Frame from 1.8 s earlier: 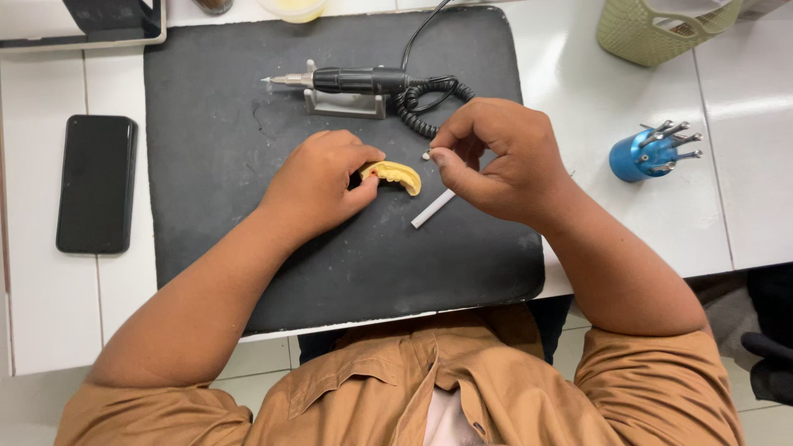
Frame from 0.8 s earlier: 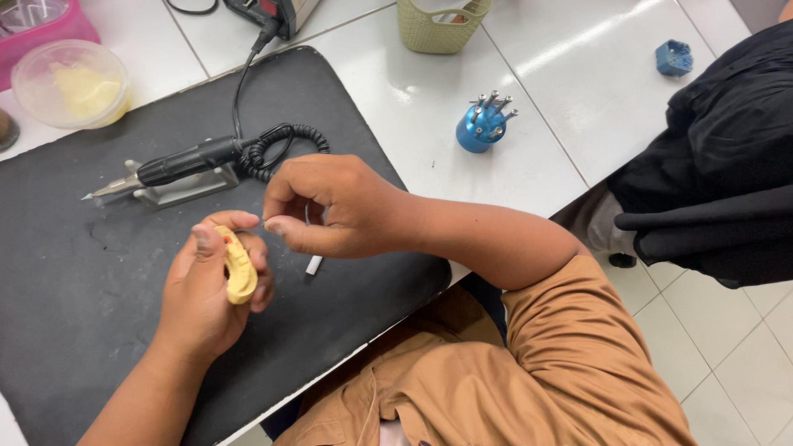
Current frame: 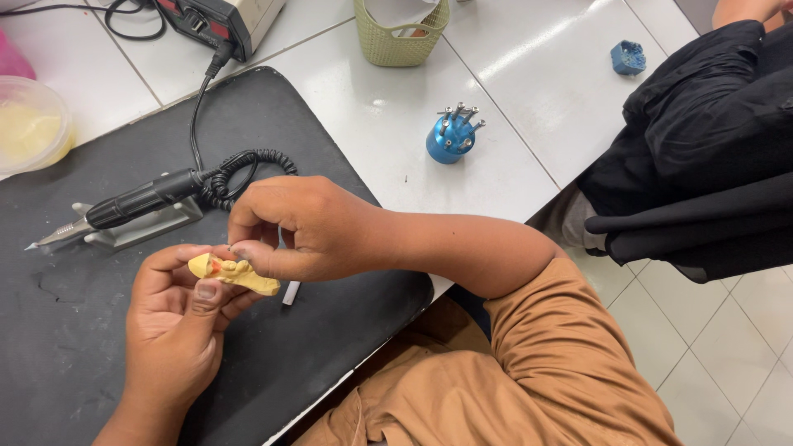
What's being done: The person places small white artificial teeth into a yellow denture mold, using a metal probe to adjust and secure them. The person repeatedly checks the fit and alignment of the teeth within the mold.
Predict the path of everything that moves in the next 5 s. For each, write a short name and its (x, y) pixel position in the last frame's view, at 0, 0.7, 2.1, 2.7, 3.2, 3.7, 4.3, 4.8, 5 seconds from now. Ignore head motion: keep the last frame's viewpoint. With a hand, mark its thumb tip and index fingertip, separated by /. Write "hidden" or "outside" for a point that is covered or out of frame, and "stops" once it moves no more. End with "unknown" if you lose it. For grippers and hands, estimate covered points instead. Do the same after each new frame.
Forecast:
yellow denture mold: (235, 274) (235, 273) (249, 269) (237, 265) (246, 273) (268, 287) (261, 288) (266, 289) (260, 282)
tiny metal tooth post: (233, 251) (222, 256) hidden hidden hidden (257, 276) hidden hidden hidden
left hand: (210, 281)/(205, 252) (213, 281)/(206, 253) (252, 278)/(248, 252) (242, 277)/(234, 247) (250, 285)/(244, 256) (244, 293)/(250, 259) (259, 302)/(261, 273) (264, 301)/(264, 273) (255, 295)/(256, 264)
right hand: (247, 258)/(242, 242) (254, 258)/(248, 244) (256, 273)/(258, 262) (250, 275)/(241, 257) (261, 271)/(254, 259) (269, 273)/(271, 264) (275, 290)/(282, 283) (277, 289)/(287, 282) (270, 285)/(271, 274)

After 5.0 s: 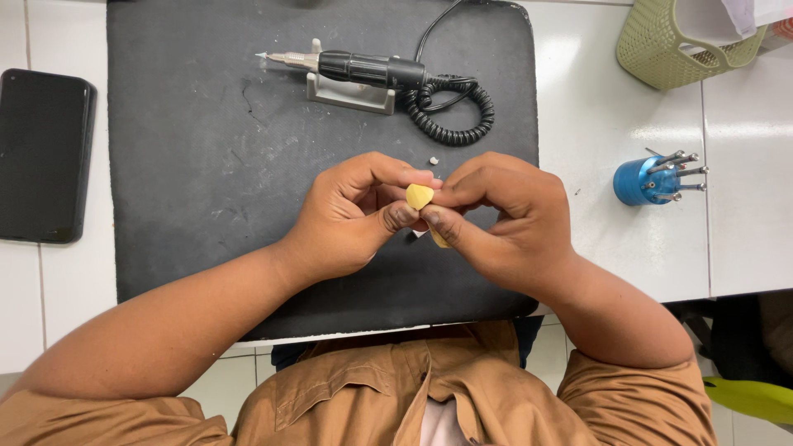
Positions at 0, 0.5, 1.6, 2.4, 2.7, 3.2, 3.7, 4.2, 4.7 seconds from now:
yellow denture mold: (423, 204) (433, 221) (424, 232) (413, 215) (410, 213) (398, 169) (391, 193) (397, 234) (425, 263)
tiny metal tooth post: hidden hidden hidden (419, 203) (406, 180) (386, 145) (390, 164) (403, 209) hidden
left hand: (414, 213)/(427, 187) (416, 213)/(431, 187) (413, 239)/(420, 215) (402, 221)/(413, 189) (407, 222)/(413, 195) (378, 161)/(387, 124) (375, 166)/(403, 138) (393, 203)/(430, 189) (407, 237)/(431, 214)
right hand: (433, 213)/(442, 205) (443, 207)/(450, 199) (432, 231)/(444, 224) (429, 218)/(434, 208) (424, 214)/(433, 209) (473, 134)/(469, 129) (506, 122)/(514, 116) (458, 227)/(470, 212) (453, 240)/(445, 209)

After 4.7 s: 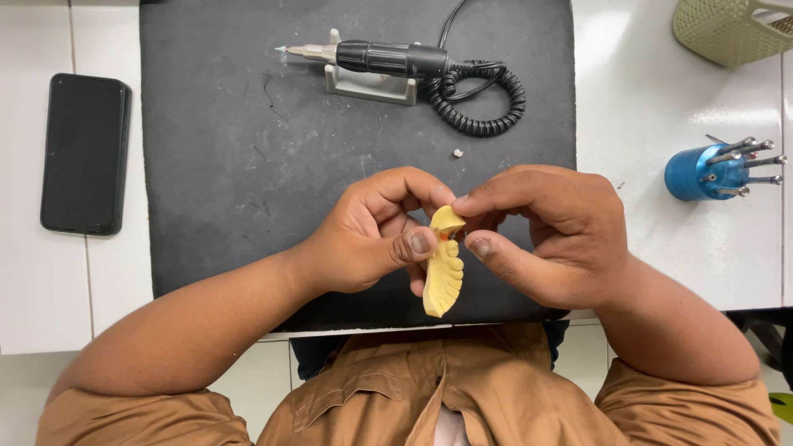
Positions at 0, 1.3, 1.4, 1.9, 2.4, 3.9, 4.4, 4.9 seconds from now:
yellow denture mold: (444, 263) (437, 266) (436, 265) (438, 261) (425, 222) (425, 202) (441, 204) (449, 213)
tiny metal tooth post: hidden (447, 240) (444, 241) (445, 239) hidden (420, 176) hidden hidden
left hand: (424, 235)/(452, 210) (424, 236)/(449, 216) (419, 237)/(450, 217) (422, 236)/(452, 214) (400, 204)/(418, 174) (409, 178)/(429, 154) (422, 184)/(435, 155) (430, 199)/(439, 167)
right hand: (474, 239)/(466, 205) (460, 242)/(455, 213) (465, 239)/(455, 211) (467, 238)/(458, 208) (728, 112)/(757, 87) (519, 189)/(514, 163) (495, 203)/(490, 196) (467, 204)/(481, 161)

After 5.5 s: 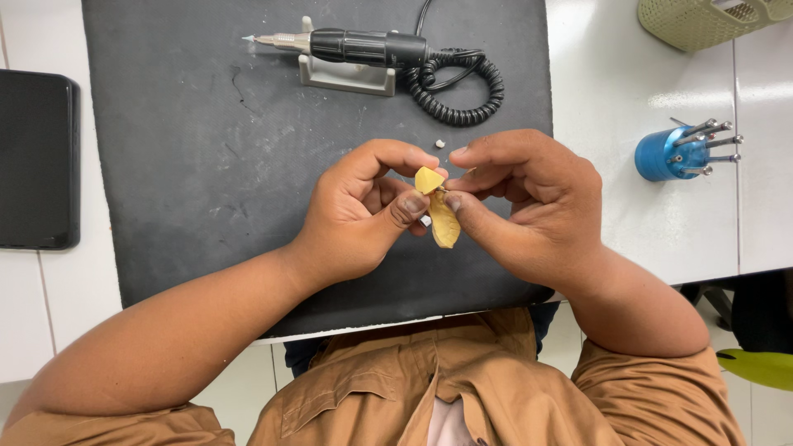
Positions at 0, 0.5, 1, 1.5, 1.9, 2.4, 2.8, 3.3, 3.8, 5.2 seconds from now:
yellow denture mold: (439, 208) (440, 209) (441, 211) (445, 227) (440, 224) (433, 209) (441, 209) (417, 203) (364, 190) (384, 161)
tiny metal tooth post: hidden hidden (443, 190) (442, 196) (442, 200) (427, 185) hidden hidden hidden (364, 141)
left hand: (423, 199)/(429, 166) (430, 204)/(436, 173) (424, 197)/(434, 163) (430, 210)/(443, 180) (425, 203)/(445, 171) (415, 189)/(433, 158) (422, 217)/(428, 183) (410, 216)/(399, 192) (349, 194)/(325, 168) (363, 157)/(358, 126)
right hand: (452, 198)/(461, 157) (450, 200)/(454, 156) (464, 191)/(468, 162) (457, 203)/(463, 177) (466, 194)/(460, 175) (457, 218)/(472, 188) (448, 207)/(457, 195) (429, 202)/(437, 194) (482, 242)/(518, 199) (742, 154)/(764, 137)

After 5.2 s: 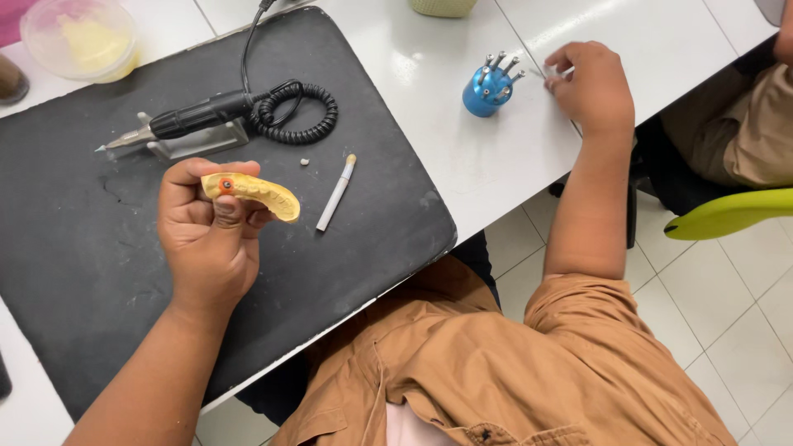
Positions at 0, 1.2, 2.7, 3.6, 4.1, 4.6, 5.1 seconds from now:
yellow denture mold: (253, 193) (317, 219) (324, 229) (321, 223) (313, 204) stops
thin metal probe: (545, 77) (329, 193) (319, 200) (305, 203) (316, 175) (306, 168) (316, 170)
tiny metal tooth post: (227, 185) (297, 203) (307, 211) (305, 207) hidden hidden hidden
left hand: (229, 196)/(219, 175) (284, 212)/(290, 185) (294, 220)/(304, 192) (293, 215)/(301, 188) (292, 204)/(284, 178) stops
right hand: (541, 69)/(546, 50) (348, 184)/(348, 157) (334, 209)/(316, 174) (312, 223)/(315, 188) (317, 177)/(328, 163) (323, 168)/(320, 156) (323, 179)/(323, 159)

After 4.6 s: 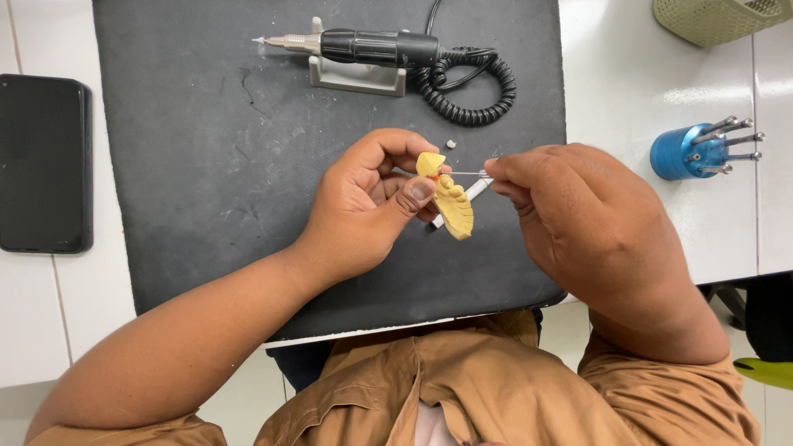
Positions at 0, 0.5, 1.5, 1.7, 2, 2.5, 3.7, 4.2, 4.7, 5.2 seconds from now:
yellow denture mold: (449, 197) (446, 199) (447, 203) (443, 199) (439, 200) (425, 180) (427, 225) (429, 230) (433, 233) (440, 216)
thin metal probe: (480, 173) (484, 177) (476, 176) (472, 173) (463, 178) (451, 167) (507, 180) (478, 225) (470, 220) (465, 202)
tiny metal tooth post: hidden hidden hidden hidden hidden (412, 164) (414, 200) (427, 203) (433, 206) hidden
left hand: (430, 187)/(433, 155) (426, 189)/(430, 156) (425, 189)/(430, 158) (419, 186)/(422, 154) (414, 186)/(416, 155) (406, 182)/(394, 153) (401, 212)/(411, 179) (408, 210)/(422, 180) (413, 215)/(428, 183) (414, 211)/(413, 179)
right hand: (496, 180)/(508, 170) (484, 188)/(501, 170) (479, 178)/(493, 168) (479, 167)/(490, 170) (484, 170)/(482, 170) (465, 151)/(472, 160) (508, 191)/(554, 169) (484, 229)/(504, 214) (478, 222)/(493, 210) (482, 181)/(487, 180)

